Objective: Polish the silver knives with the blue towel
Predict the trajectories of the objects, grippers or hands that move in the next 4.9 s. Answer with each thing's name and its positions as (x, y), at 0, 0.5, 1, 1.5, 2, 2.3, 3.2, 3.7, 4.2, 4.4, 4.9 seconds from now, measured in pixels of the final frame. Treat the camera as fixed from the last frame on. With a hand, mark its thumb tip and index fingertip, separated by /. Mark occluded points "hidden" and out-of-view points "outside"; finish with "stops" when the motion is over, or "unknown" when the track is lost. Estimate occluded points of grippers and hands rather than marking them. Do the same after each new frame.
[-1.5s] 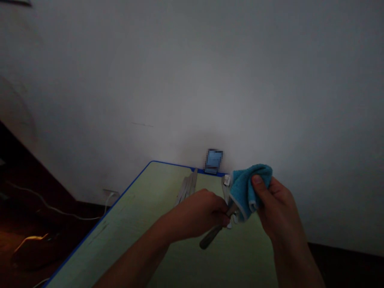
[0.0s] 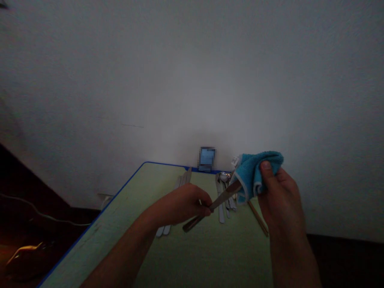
blue towel: (255, 172) (259, 170) (263, 170) (266, 171) stops
silver table knife: (217, 203) (229, 199) (239, 197) (230, 201) (224, 197) (225, 197) (223, 198) stops
left hand: (207, 213)/(211, 217) (202, 208)/(205, 210) (207, 199)/(200, 205) (214, 198)/(205, 200) (214, 193)/(213, 190) (216, 190)/(215, 189) (217, 193)/(214, 193) (217, 195)/(215, 196) (219, 193)/(216, 193) (220, 196)/(218, 197) (220, 196)/(217, 197)
right hand: (263, 161)/(256, 165) (273, 160)/(261, 161) (279, 159)/(268, 159) (282, 160)/(271, 158) (282, 160)/(271, 159) (283, 160)/(272, 160) (281, 161)/(273, 160) (283, 160)/(273, 160) stops

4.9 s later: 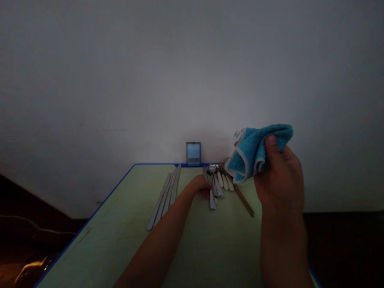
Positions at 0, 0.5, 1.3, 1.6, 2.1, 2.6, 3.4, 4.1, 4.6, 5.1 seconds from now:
left hand: (214, 188)/(212, 190) (213, 186)/(210, 186) (199, 181)/(195, 183) (188, 182)/(185, 182) (178, 185)/(174, 183) (177, 185)/(173, 183) (181, 186)/(178, 182) (183, 186)/(180, 182) (180, 186)/(176, 183) (178, 182)/(174, 186)

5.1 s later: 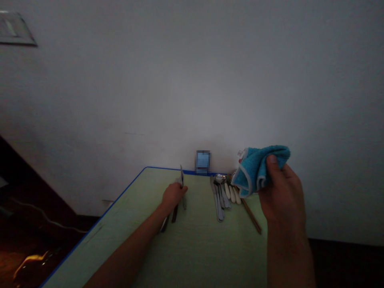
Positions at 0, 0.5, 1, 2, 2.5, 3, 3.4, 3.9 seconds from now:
blue towel: (257, 168) (255, 169) (252, 168) (238, 169) (233, 175) (225, 181) (219, 182) (220, 182)
silver table knife: (183, 187) (184, 180) (190, 173) (201, 169) (201, 170) (199, 172) stops
left hand: (186, 189)/(182, 191) (187, 182)/(184, 190) (192, 179)/(190, 185) (203, 176)/(202, 183) (203, 176)/(200, 187) (202, 178)/(198, 188) (202, 177)/(209, 179) (204, 179)/(210, 182)
right hand: (272, 155)/(261, 157) (271, 155)/(260, 158) (266, 155)/(257, 159) (246, 159)/(239, 158) (234, 163)/(238, 150) (224, 171)/(223, 160) (218, 173)/(215, 165) (217, 174)/(213, 168)

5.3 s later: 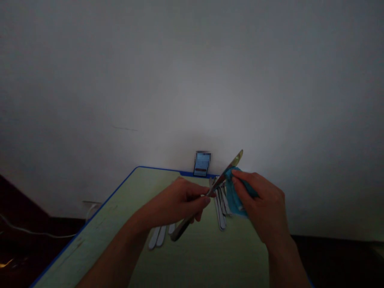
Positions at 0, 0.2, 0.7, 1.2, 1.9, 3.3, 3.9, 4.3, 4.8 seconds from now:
blue towel: (238, 192) (237, 192) (238, 192) (240, 190) (243, 189) (225, 204) (227, 202) (232, 199) (235, 196)
silver table knife: (209, 193) (207, 195) (204, 197) (202, 198) (200, 200) (205, 194) (205, 196) (204, 198) (202, 201)
left hand: (209, 200)/(210, 213) (207, 202)/(208, 213) (204, 204)/(204, 214) (201, 206)/(204, 215) (199, 207)/(202, 216) (207, 200)/(206, 212) (205, 202)/(197, 218) (204, 204)/(196, 220) (203, 209)/(203, 219)
right hand: (235, 181)/(231, 174) (236, 181)/(232, 174) (235, 181)/(232, 174) (238, 179)/(235, 172) (243, 177)/(240, 170) (220, 192)/(217, 186) (223, 188)/(219, 182) (229, 185)/(225, 180) (234, 181)/(230, 176)

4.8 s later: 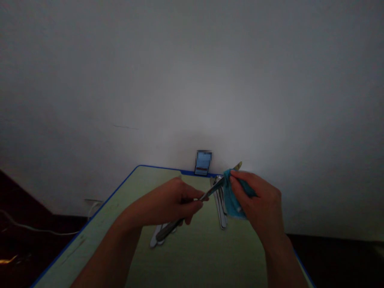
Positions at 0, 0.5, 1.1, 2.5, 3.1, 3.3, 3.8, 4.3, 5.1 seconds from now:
blue towel: (235, 194) (239, 190) (242, 189) (229, 204) (231, 205) (233, 206) (235, 204) (237, 203) (242, 201)
silver table knife: (202, 198) (201, 199) (199, 201) (209, 184) (208, 188) (207, 189) (204, 191) (201, 195) (197, 197)
left hand: (203, 206)/(203, 217) (201, 207)/(197, 220) (199, 209)/(203, 217) (209, 193)/(211, 199) (208, 196)/(209, 202) (207, 196)/(208, 202) (205, 200)/(205, 206) (200, 206)/(200, 213) (193, 208)/(196, 214)
right hand: (234, 179)/(230, 175) (238, 177)/(234, 172) (241, 175)/(239, 168) (225, 181)/(219, 174) (227, 181)/(220, 175) (228, 181)/(222, 174) (232, 179)/(226, 173) (234, 178)/(228, 172) (238, 175)/(233, 168)

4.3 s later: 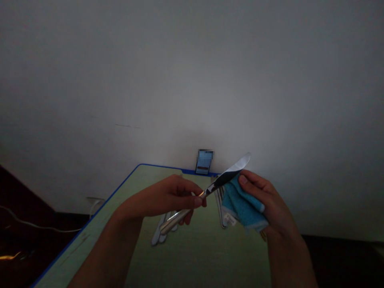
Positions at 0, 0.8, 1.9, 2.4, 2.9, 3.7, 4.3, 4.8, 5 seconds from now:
blue towel: (242, 202) (247, 200) (253, 198) (253, 190) (237, 190) (232, 197) (229, 199) stops
silver table knife: (205, 194) (201, 196) (199, 199) (197, 187) (208, 176) (214, 177) (215, 177) (214, 180) (214, 180)
left hand: (205, 205)/(204, 211) (198, 206)/(200, 213) (193, 210)/(197, 217) (197, 197)/(199, 202) (209, 186)/(213, 189) (220, 187)/(223, 175) (220, 188)/(225, 181) (218, 185)/(225, 182) (216, 183)/(223, 181)
right hand: (239, 177)/(233, 171) (243, 174)/(237, 167) (250, 172)/(243, 166) (256, 169)/(248, 163) (244, 173)/(239, 166) (231, 181)/(228, 172) (226, 185)/(220, 179) (225, 188)/(219, 182) (224, 188)/(219, 183)

